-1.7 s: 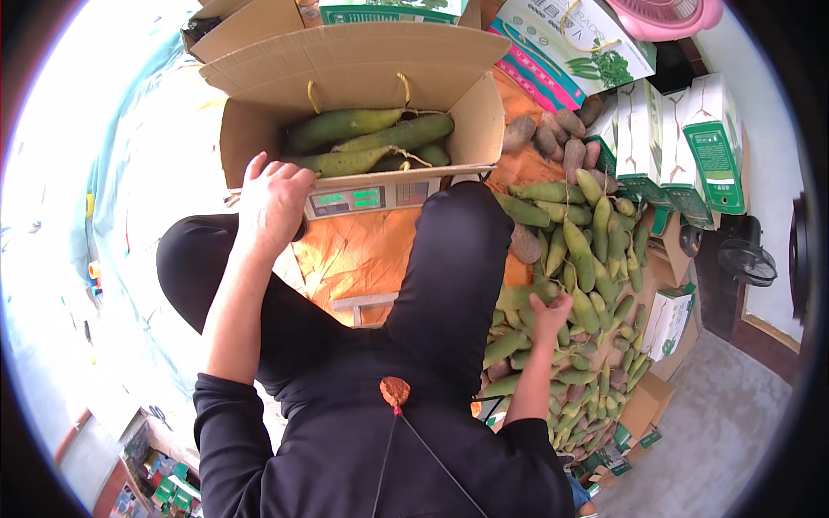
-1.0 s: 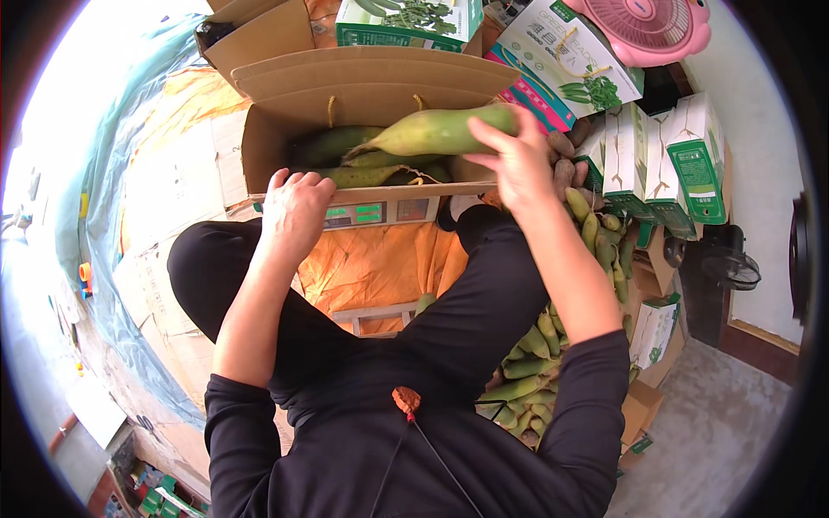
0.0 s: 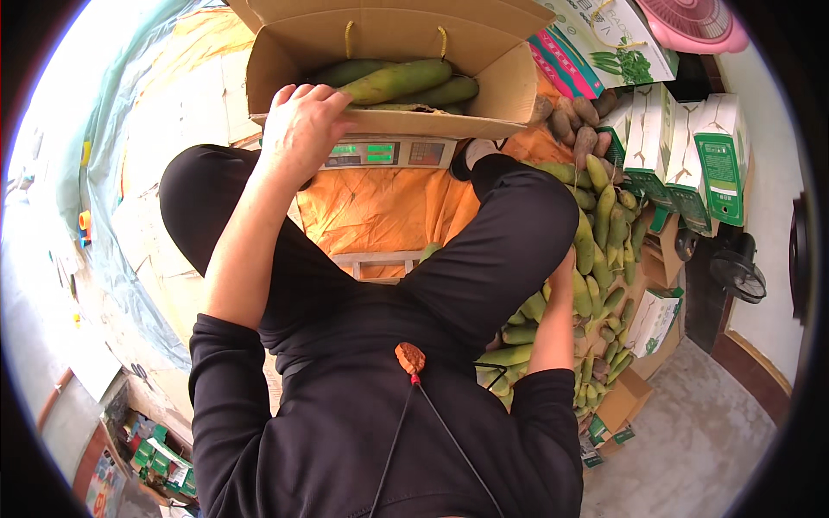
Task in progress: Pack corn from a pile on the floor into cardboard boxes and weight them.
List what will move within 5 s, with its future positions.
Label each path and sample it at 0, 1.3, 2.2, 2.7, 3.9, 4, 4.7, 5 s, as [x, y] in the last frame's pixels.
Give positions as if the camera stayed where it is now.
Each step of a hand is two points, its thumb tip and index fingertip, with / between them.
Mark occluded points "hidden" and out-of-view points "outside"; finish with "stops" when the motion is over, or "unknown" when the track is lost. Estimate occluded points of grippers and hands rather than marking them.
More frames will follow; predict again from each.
cardboard gift box with yellow rope handles: [391, 75] [391, 75] [391, 75] [391, 75] [395, 77] [394, 77] [378, 49] [294, 38]
plump green radish with pale tip: [395, 82] [395, 82] [395, 82] [395, 82] [395, 82] [395, 82] [363, 69] [273, 52]
left hand: [342, 123]/[346, 97] [330, 109]/[327, 76] [282, 81]/[273, 55] [263, 46]/[249, 51] [279, 65]/[243, 79] [281, 66]/[243, 79] [240, 54]/[224, 52] [161, 103]/[160, 108]
right hand: [547, 230]/[545, 225] [493, 263]/[489, 258] [510, 258]/[503, 252] [564, 193]/[561, 186] [513, 76]/[532, 87] [512, 76]/[533, 90] [506, 49]/[505, 54] outside

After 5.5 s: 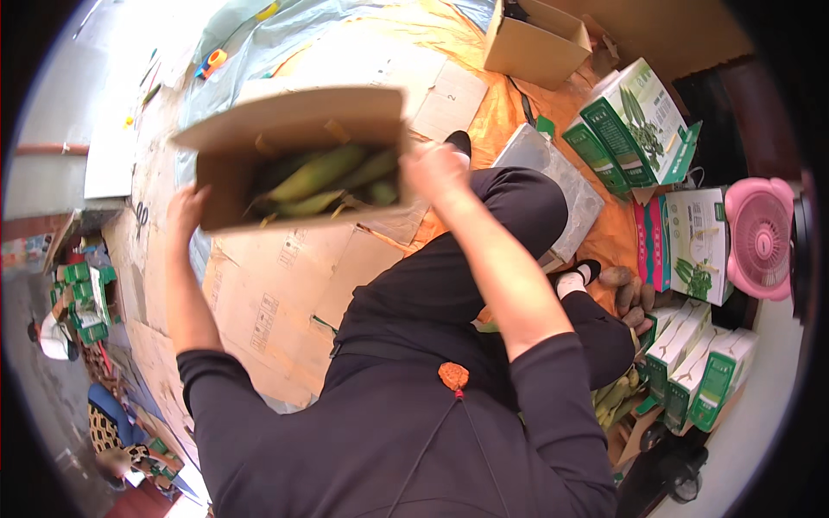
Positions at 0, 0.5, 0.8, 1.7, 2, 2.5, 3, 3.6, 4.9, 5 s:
cardboard gift box with yellow rope handles: [301, 162] [268, 288] [283, 287] stops
cardboard gift box with green print and yellow handles: [723, 378] [723, 378] [723, 378] [723, 378] [723, 378] [723, 378] [723, 378] [723, 388] [718, 417] [722, 417]
plump green radish with pale tip: [315, 174] [271, 291] [279, 268] hidden hidden hidden hidden hidden hidden hidden
left hand: [206, 194]/[202, 190] [201, 298]/[199, 300] [168, 206]/[167, 201] [317, 288]/[313, 275] [326, 270]/[323, 259] [383, 133]/[384, 129] [559, 193]/[568, 183] [530, 171]/[531, 163] [539, 171]/[545, 166] [544, 173]/[550, 168]
right hand: [404, 157]/[419, 161] [374, 208]/[378, 205] [523, 166]/[517, 162] [599, 274]/[596, 271] [602, 272]/[598, 269] [606, 273]/[603, 268] [671, 332]/[670, 326] [690, 416]/[690, 421] [681, 460]/[684, 467] [672, 471]/[679, 478]

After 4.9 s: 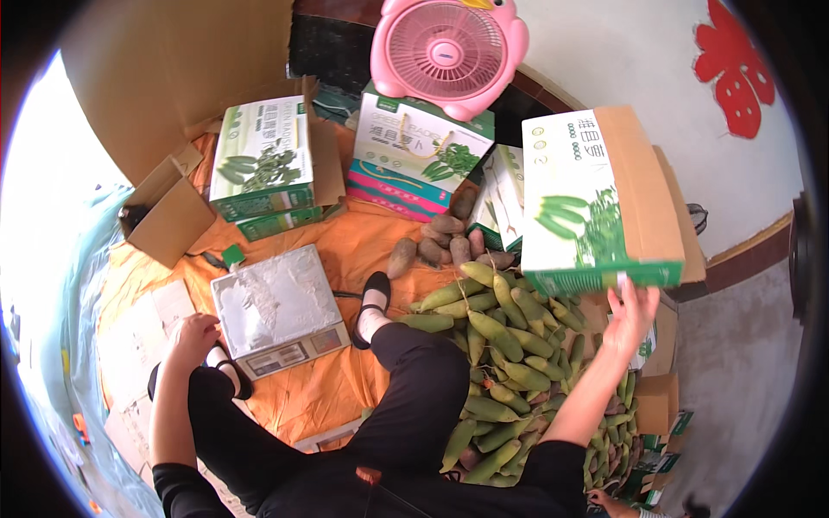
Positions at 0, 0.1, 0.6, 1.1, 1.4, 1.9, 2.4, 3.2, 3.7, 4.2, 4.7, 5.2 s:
cardboard gift box with green print and yellow handles: [606, 201] [604, 204] [297, 202] [224, 290] [243, 287] [248, 283] stops
dark green radish: hidden hidden hidden hidden hidden [454, 445] [454, 445] [460, 390] [331, 269] [229, 314] [249, 303] [249, 303]
left hand: [215, 335]/[217, 324] [214, 335]/[216, 324] [172, 316]/[126, 283] [196, 348]/[188, 340] [232, 338]/[230, 333] [229, 335]/[225, 323] [230, 341]/[226, 331] [237, 341]/[237, 333] [238, 345]/[240, 340] [241, 350]/[240, 341] [232, 348]/[230, 339] [231, 348]/[228, 341]
right hand: [629, 281]/[643, 273] [629, 313]/[650, 297] [429, 345]/[437, 321] [344, 312]/[333, 287] [357, 292]/[354, 264] [452, 333]/[452, 321] [466, 419]/[481, 413] [450, 406]/[469, 385] [338, 305]/[347, 247] [245, 327]/[244, 309] [280, 289]/[278, 271] [500, 354]/[508, 350]

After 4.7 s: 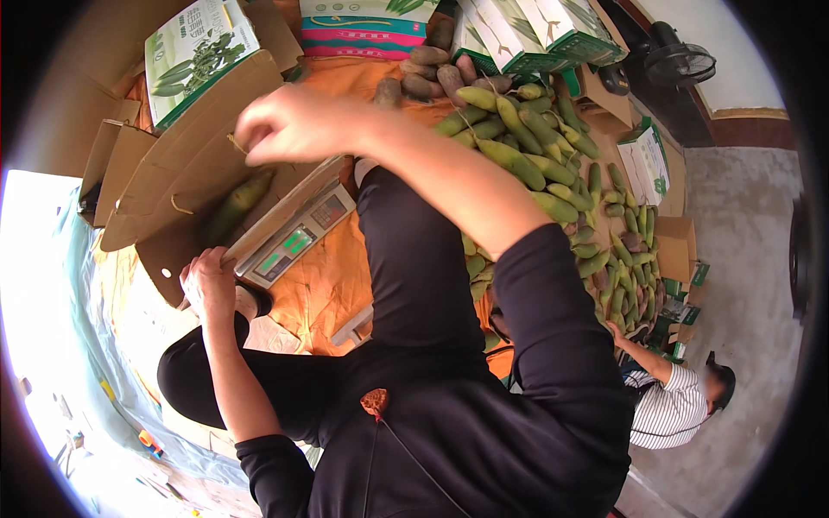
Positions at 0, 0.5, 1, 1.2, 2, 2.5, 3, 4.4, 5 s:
tapered green radish: [512, 162] [512, 162] [512, 162] [513, 165] [337, 78] hidden hidden [254, 206] [254, 206]
green radish with long root: [492, 176] [492, 176] [492, 176] [492, 176] [492, 176] [492, 176] [492, 176] [492, 167] [432, 64]
right hand: [253, 160]/[247, 143] [521, 185]/[528, 181] [531, 193]/[534, 196] [558, 191]/[558, 193] [520, 1]/[479, 25] [254, 185]/[262, 183] [231, 214]/[231, 206] [493, 200]/[500, 185] [475, 66]/[499, 13]

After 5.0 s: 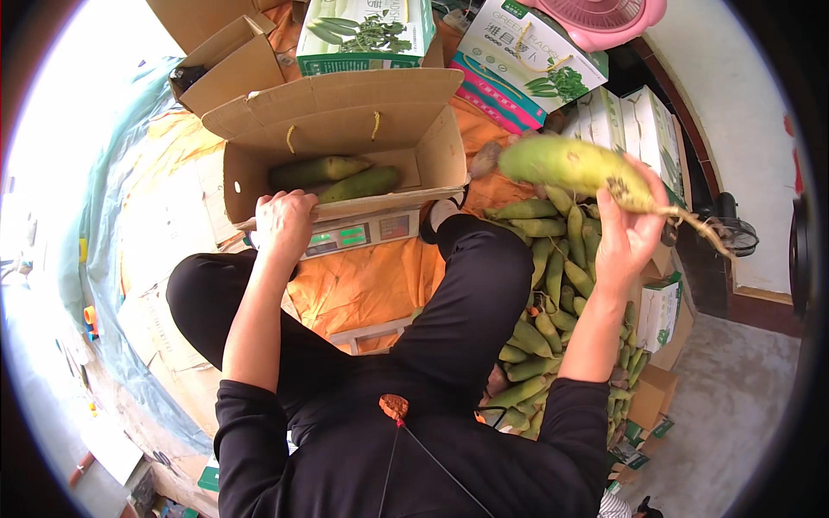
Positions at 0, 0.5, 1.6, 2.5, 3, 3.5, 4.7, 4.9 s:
green radish with long root: [576, 168] hidden [363, 156] stops
short thick green radish: [501, 230] [501, 230] [501, 230] [492, 230] [555, 179] [322, 126] [334, 183] [334, 183]
left hand: [310, 213]/[314, 208] [315, 218]/[315, 207] [299, 213]/[298, 204] [309, 221]/[312, 216] [312, 218]/[313, 214] [316, 217]/[316, 217] [305, 215]/[303, 202] [309, 216]/[311, 205]
right hand: [604, 188]/[636, 160] [377, 152]/[360, 123] [495, 300]/[498, 296] [509, 229]/[510, 235] [570, 187]/[595, 167] [322, 150]/[318, 99] [511, 293]/[514, 291] [487, 310]/[493, 304]

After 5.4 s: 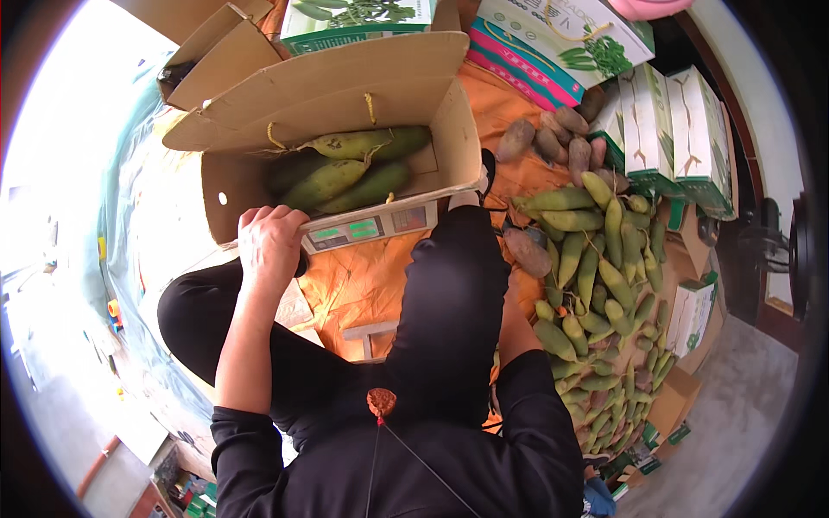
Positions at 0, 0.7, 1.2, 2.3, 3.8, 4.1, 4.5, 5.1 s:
long green radish: [524, 287] [550, 277] [569, 125] [400, 161] stops
small green radish: hidden hidden hidden hidden [545, 332] [545, 332] [540, 309] [441, 144]
left hand: [300, 227]/[303, 221] [308, 217]/[310, 218] [314, 217]/[312, 209] [311, 221]/[308, 198] [298, 218]/[290, 182] [306, 225]/[301, 190] [306, 225]/[302, 203] [299, 225]/[296, 211]
right hand: [482, 277]/[501, 258] [551, 279]/[573, 266] [639, 159]/[674, 118] [551, 267]/[550, 263] [548, 342]/[560, 322] [545, 349]/[559, 328] [534, 324]/[552, 307] [457, 182]/[454, 104]

